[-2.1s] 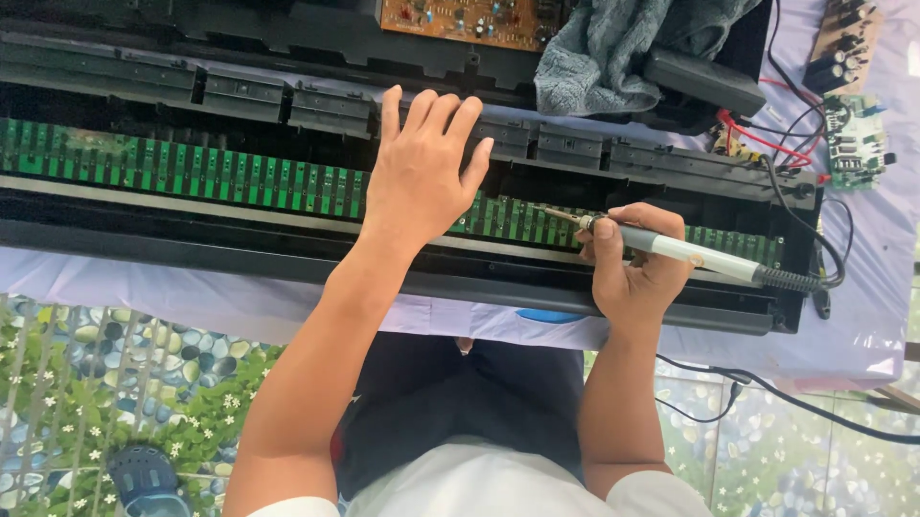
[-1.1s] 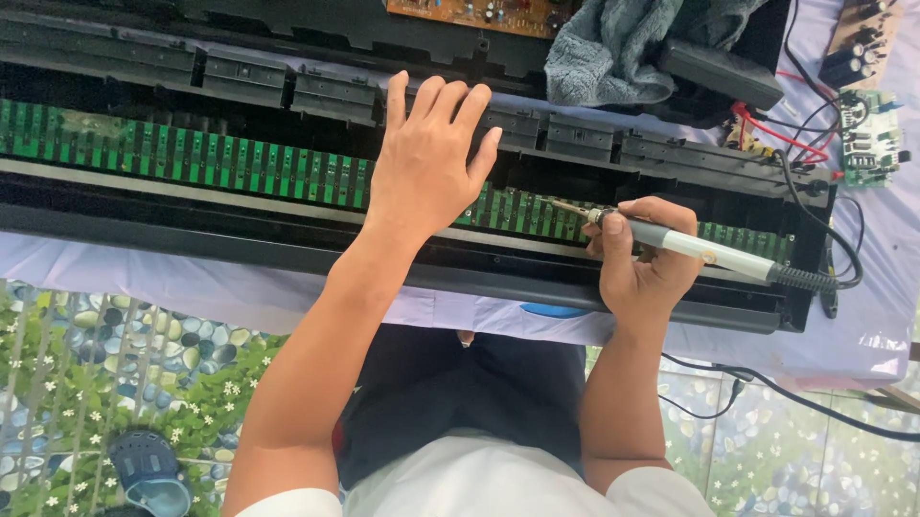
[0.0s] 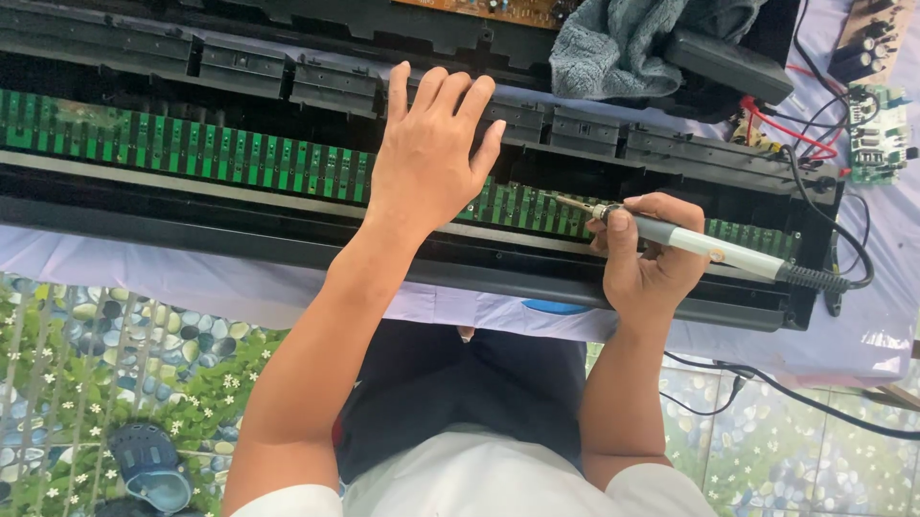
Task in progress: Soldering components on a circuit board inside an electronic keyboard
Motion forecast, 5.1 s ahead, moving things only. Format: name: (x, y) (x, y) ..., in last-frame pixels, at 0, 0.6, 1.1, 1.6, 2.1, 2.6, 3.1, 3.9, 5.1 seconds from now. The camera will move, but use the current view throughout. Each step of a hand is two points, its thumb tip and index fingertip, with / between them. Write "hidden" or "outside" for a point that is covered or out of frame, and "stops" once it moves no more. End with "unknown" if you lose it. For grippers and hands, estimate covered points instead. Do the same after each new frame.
white and gray soldering iron: (699, 243) (698, 243) (698, 243) (698, 243) (697, 243) (691, 239) (673, 228) (685, 213) (683, 231)
right hand: (619, 213)/(636, 207) (619, 213)/(636, 207) (619, 213)/(636, 207) (619, 212)/(636, 206) (620, 214)/(637, 208) (618, 211)/(629, 208) (601, 199)/(604, 200) (615, 192)/(619, 187) (611, 209)/(622, 201)

